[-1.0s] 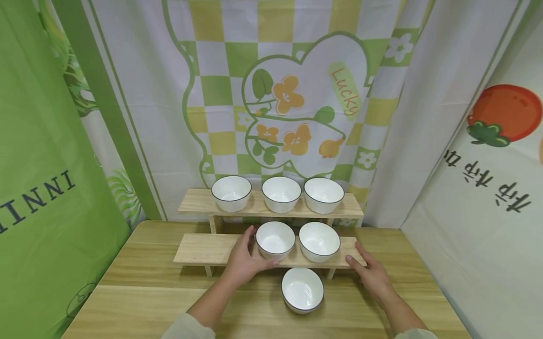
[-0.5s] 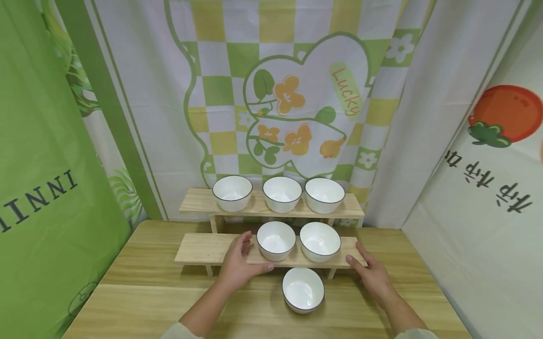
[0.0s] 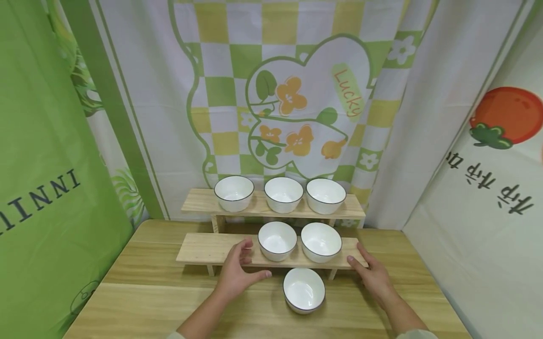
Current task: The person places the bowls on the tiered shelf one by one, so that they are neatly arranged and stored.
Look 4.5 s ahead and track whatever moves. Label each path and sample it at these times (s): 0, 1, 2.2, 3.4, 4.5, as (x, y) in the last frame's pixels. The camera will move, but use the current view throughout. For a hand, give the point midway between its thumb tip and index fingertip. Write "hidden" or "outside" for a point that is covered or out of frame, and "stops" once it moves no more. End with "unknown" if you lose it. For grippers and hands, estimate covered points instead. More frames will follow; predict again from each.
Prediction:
white bowl with dark rim: (304, 290) (304, 290) (304, 290) (304, 291) (292, 292)
left hand: (265, 254) (286, 279) (301, 288) (305, 290) (294, 290)

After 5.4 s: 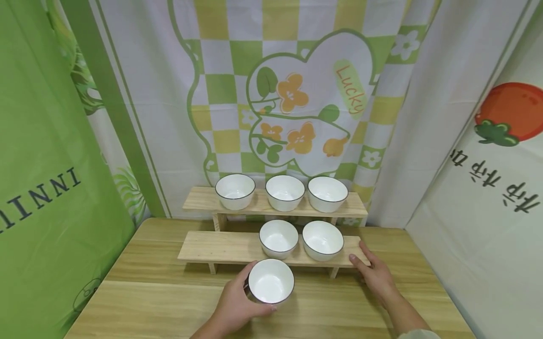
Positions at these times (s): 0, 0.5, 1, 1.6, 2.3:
white bowl with dark rim: (271, 282) (256, 274) (246, 262) (238, 250) (232, 239)
left hand: (273, 281) (257, 273) (247, 261) (241, 249) (234, 238)

